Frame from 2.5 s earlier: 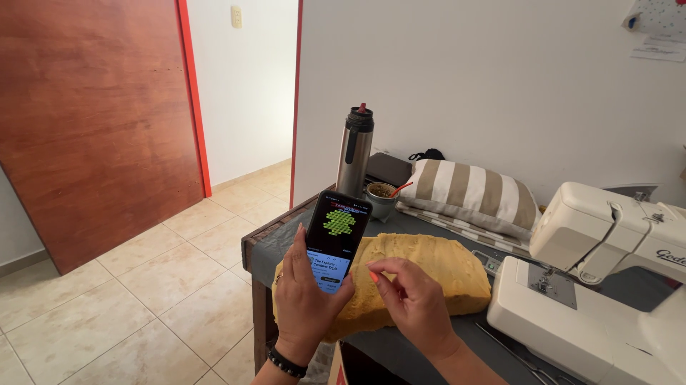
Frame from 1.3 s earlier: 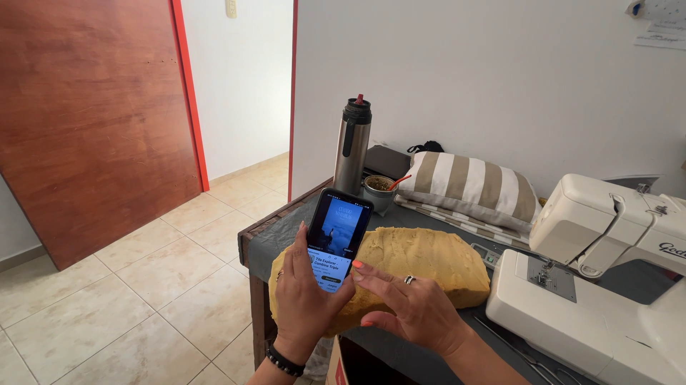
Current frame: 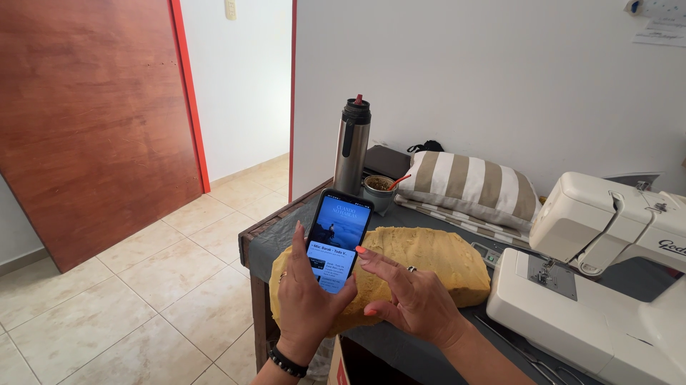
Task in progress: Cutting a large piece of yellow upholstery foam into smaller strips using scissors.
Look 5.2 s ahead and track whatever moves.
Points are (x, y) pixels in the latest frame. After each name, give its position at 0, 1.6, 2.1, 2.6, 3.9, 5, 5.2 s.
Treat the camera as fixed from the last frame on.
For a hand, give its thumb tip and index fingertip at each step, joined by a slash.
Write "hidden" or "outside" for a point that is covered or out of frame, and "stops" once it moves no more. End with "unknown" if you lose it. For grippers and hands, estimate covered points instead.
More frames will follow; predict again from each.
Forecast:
black smartphone: (333, 241) (276, 195) (306, 223) hidden (297, 225) stops
large yellow foam piece: (386, 275) (386, 275) (386, 275) (386, 275) (281, 288) outside outside
metal scissors: (527, 356) (527, 356) (527, 356) (527, 356) outside outside outside
left hand: (352, 276)/(300, 227) (284, 236)/(249, 175) (300, 237)/(273, 204) outside/(270, 361) (233, 326)/(244, 299) outside outside

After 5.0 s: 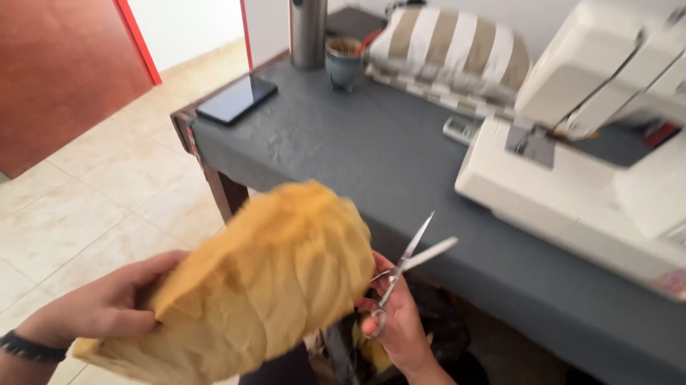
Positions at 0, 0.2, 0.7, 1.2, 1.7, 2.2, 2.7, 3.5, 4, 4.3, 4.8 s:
large yellow foam piece: (241, 289) (242, 327) (294, 343) (324, 332) (333, 340) (339, 332) (329, 323) (320, 337) (317, 340) stops
metal scissors: (400, 268) (393, 292) (405, 315) (417, 362) (417, 381) (410, 358) (416, 376) (406, 361) (411, 365) (402, 357) (406, 368)
left hand: (158, 323)/(207, 264) (184, 331)/(242, 276) (324, 303)/(306, 299) (343, 291)/(326, 298) (345, 310)/(332, 309) (361, 295)/(344, 301) (361, 287)/(332, 291) (360, 296)/(325, 293) (358, 314)/(328, 303) (357, 317)/(329, 308) (356, 313)/(330, 310)
right hand: (368, 328)/(373, 254) (349, 329)/(361, 302) (356, 363)/(369, 342) outside outside outside outside outside outside outside outside

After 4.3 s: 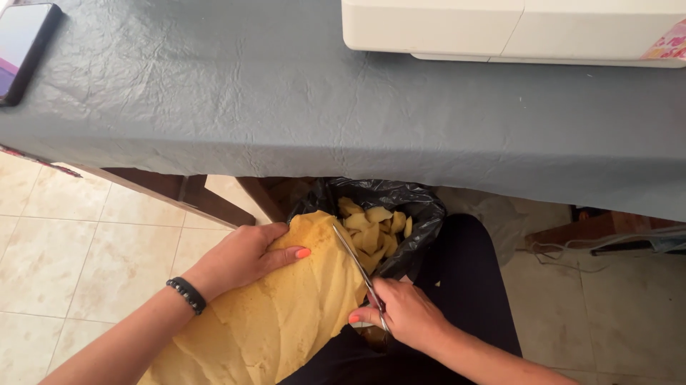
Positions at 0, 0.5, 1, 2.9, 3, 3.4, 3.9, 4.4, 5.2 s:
large yellow foam piece: (257, 310) (250, 311) (243, 316) (274, 250) (271, 276) (268, 305) (265, 308) (266, 318) (276, 301)
metal scissors: (363, 275) (373, 281) (367, 298) hidden (376, 290) (372, 284) (375, 292) (375, 302) (380, 281)
left hand: (306, 253)/(274, 257) (301, 251)/(276, 259) (296, 271)/(282, 270) (314, 247)/(307, 244) (314, 251)/(302, 244) (315, 250)/(317, 255) (314, 253)/(328, 252) (314, 272)/(319, 277) (327, 242)/(328, 255)
right hand: (350, 320)/(382, 308) (365, 324)/(392, 320) (352, 347)/(368, 298) unknown

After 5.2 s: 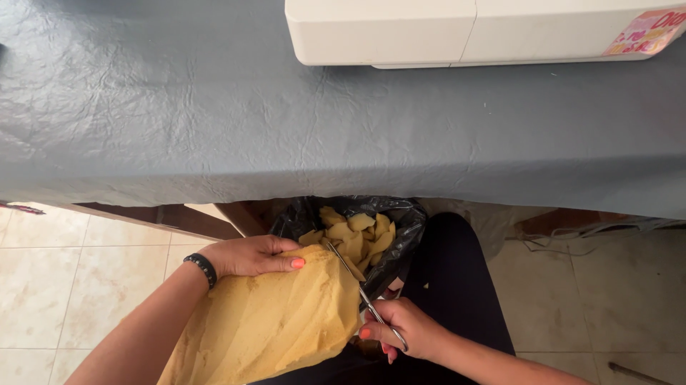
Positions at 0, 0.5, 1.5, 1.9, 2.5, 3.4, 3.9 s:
large yellow foam piece: (263, 321) (255, 326) (81, 286) outside (163, 95) stops
metal scissors: (363, 295) (361, 294) (416, 269) (437, 259) (390, 305) (378, 291) (380, 296)
left hand: (303, 263)/(307, 274) (303, 276)/(308, 280) outside (148, 74)/(188, 41) (310, 245)/(306, 237) (336, 272)/(347, 256) (338, 251)/(337, 231)

